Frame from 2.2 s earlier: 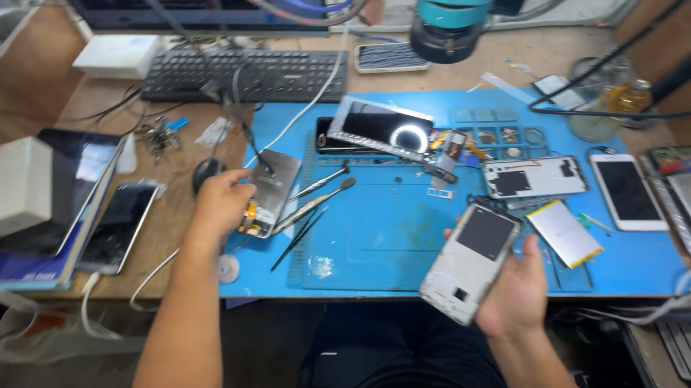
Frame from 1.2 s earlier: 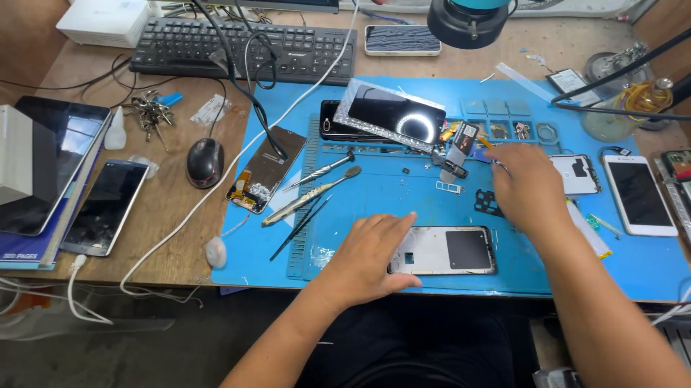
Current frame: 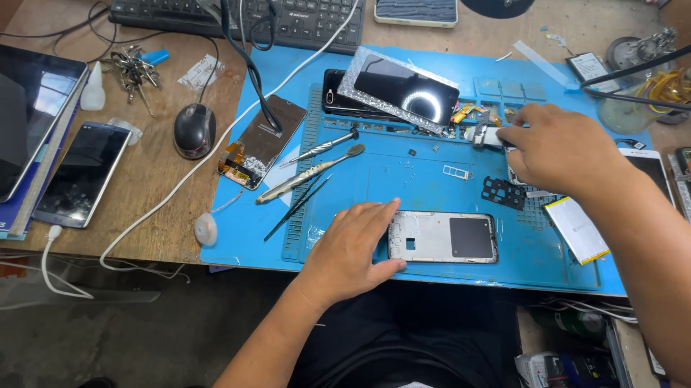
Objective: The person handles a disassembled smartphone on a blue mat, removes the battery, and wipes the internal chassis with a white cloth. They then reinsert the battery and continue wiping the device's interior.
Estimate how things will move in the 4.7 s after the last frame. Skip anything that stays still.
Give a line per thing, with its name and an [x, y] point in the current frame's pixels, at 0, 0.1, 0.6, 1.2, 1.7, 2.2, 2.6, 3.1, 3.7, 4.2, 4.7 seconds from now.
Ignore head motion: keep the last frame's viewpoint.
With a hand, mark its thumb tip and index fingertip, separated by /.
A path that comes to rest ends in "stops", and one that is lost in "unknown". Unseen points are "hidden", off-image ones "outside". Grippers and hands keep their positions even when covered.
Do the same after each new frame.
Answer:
small white wiping pad: [488, 136] [486, 138] [491, 154] [439, 239] [428, 234] [432, 233] [422, 229] [420, 231] [419, 230] [431, 236] [426, 222]
right hand: [518, 151]/[501, 135] [510, 152]/[497, 136] [509, 161]/[485, 144] [451, 254]/[437, 234] [434, 249]/[426, 232] [433, 249]/[426, 237] [425, 245]/[417, 232] [422, 245]/[415, 234] [421, 245]/[413, 231] [432, 247]/[424, 233] [426, 231]/[425, 223]

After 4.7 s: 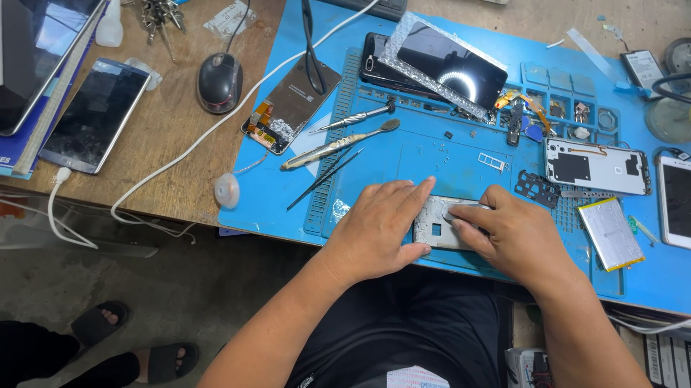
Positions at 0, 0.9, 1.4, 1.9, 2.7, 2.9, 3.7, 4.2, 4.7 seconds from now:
small white wiping pad: [458, 211] [447, 207] [433, 204] [431, 203] [435, 225] [430, 229] [429, 213] [435, 206] [438, 212]
right hand: [457, 221]/[455, 213] [449, 220]/[445, 210] [438, 216]/[439, 205] [438, 215]/[438, 202] [435, 240]/[426, 227] [434, 243]/[425, 229] [432, 228]/[427, 215] [437, 219]/[432, 207] [441, 225]/[441, 212]

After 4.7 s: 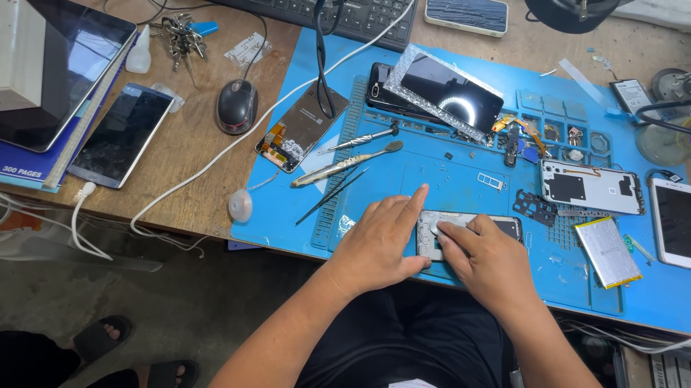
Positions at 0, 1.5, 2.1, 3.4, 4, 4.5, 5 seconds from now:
small white wiping pad: [439, 227] [441, 223] [439, 223] [443, 228] [452, 224] [449, 227] [452, 240]
right hand: [442, 240]/[442, 227] [443, 230]/[445, 223] [442, 232]/[443, 222] [450, 238]/[445, 226] [455, 240]/[454, 231] [457, 238]/[453, 229] [453, 249]/[448, 239]

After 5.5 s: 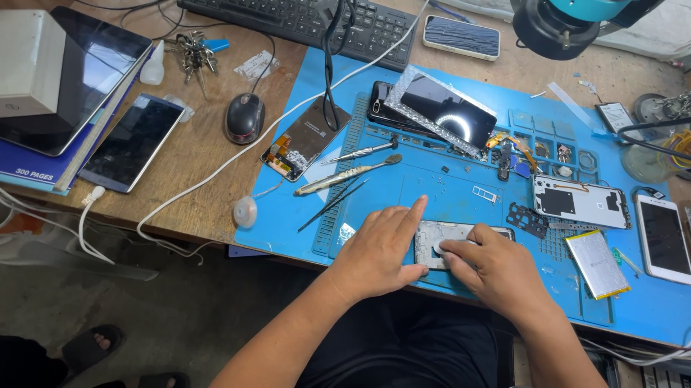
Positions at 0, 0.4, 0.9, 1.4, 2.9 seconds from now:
small white wiping pad: [445, 247] [441, 243] [462, 233] [461, 230] [436, 229]
right hand: [447, 254]/[444, 247] [443, 252]/[440, 244] [464, 242]/[464, 234] [463, 236]/[463, 229] [437, 239]/[440, 228]

